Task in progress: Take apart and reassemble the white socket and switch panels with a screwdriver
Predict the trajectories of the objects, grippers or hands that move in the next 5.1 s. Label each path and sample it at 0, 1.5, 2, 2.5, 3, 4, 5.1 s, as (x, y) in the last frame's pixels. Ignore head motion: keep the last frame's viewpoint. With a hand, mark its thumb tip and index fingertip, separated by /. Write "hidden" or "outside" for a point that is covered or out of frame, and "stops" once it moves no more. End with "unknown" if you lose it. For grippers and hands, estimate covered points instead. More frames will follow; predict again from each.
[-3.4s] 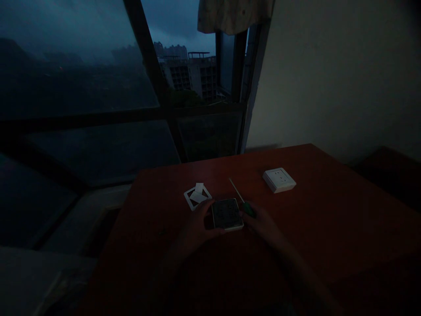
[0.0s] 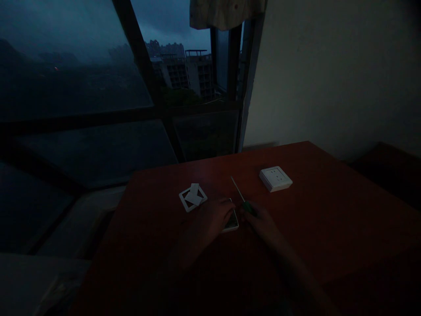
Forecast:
green-handled screwdriver: (244, 202) (250, 187) (249, 187) (242, 185) (237, 189) stops
left hand: (231, 211)/(238, 213) (222, 233)/(219, 203) stops
right hand: (241, 210)/(239, 209) (249, 178)/(256, 172) (245, 180)/(253, 176) (232, 185)/(243, 173) (237, 189)/(231, 171) (233, 189)/(240, 184) (236, 186)/(240, 174)

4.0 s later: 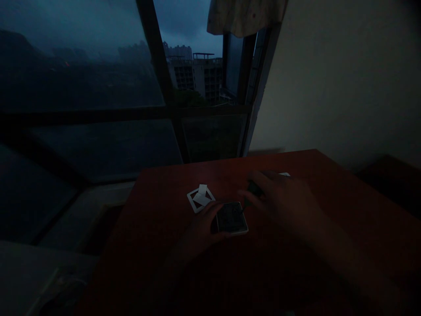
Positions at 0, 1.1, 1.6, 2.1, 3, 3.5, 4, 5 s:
right hand: (247, 192)/(253, 187) (248, 189)/(252, 178) (249, 190)/(242, 177) (246, 184)/(240, 173) (247, 188)/(249, 179) (252, 187)/(247, 167) (251, 191)/(242, 170) (249, 186)/(249, 170)

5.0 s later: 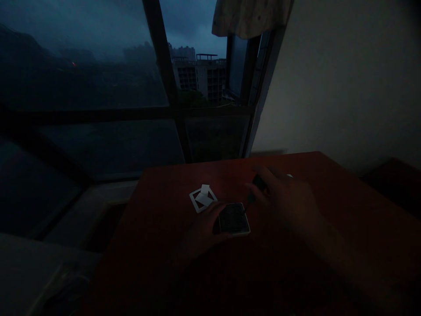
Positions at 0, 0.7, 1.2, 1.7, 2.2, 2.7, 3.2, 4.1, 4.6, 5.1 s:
green-handled screwdriver: (253, 193) (250, 193) (249, 193) (250, 191) (252, 193) (259, 179) (243, 191) (239, 190) stops
left hand: (232, 237)/(229, 206) (232, 237)/(229, 206) (233, 237)/(230, 206) (232, 236)/(230, 206) (232, 237)/(229, 206) (234, 239)/(230, 205) (190, 224)/(191, 219) (216, 214)/(221, 215) (218, 216)/(223, 215) (218, 216)/(224, 216)
right hand: (253, 187)/(252, 171) (253, 190)/(245, 172) (252, 192)/(242, 172) (254, 187)/(245, 170) (242, 184)/(258, 181) (264, 171)/(272, 171) (253, 192)/(254, 193) (249, 192)/(248, 191) stops

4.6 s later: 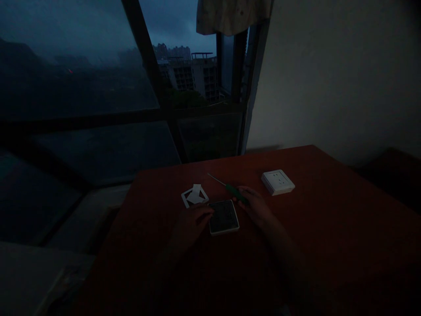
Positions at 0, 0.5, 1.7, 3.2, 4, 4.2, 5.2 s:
left hand: (210, 215)/(215, 213) (209, 215)/(216, 215) (210, 215)/(216, 215) (214, 224)/(213, 204) (221, 238)/(215, 202) stops
right hand: (240, 190)/(239, 189) (240, 190)/(238, 189) (239, 190)/(238, 190) (244, 190)/(243, 184) (231, 184)/(234, 181) stops

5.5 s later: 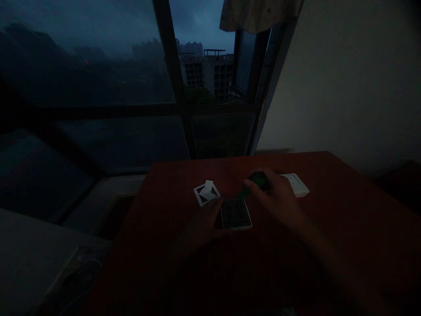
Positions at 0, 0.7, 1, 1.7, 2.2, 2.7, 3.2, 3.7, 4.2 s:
green-handled screwdriver: (247, 190) (246, 190) (245, 191) (231, 190) stops
right hand: (246, 183)/(249, 179) (246, 182)/(249, 179) (245, 183)/(247, 179) (230, 192)/(227, 182) (228, 184)/(229, 172) (231, 184)/(226, 167) (233, 187)/(225, 174) (229, 188)/(224, 174) (228, 184)/(231, 174)

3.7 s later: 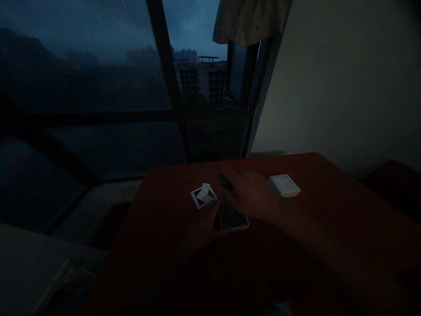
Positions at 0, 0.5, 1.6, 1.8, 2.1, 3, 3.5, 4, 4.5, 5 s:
right hand: (225, 190)/(220, 176) (224, 186)/(226, 176) (228, 183)/(228, 170) (227, 188)/(219, 169) (225, 188)/(217, 171) (226, 187)/(221, 174) (223, 181)/(220, 171) (224, 188)/(216, 174) (224, 183)/(221, 171) (223, 185)/(223, 171)

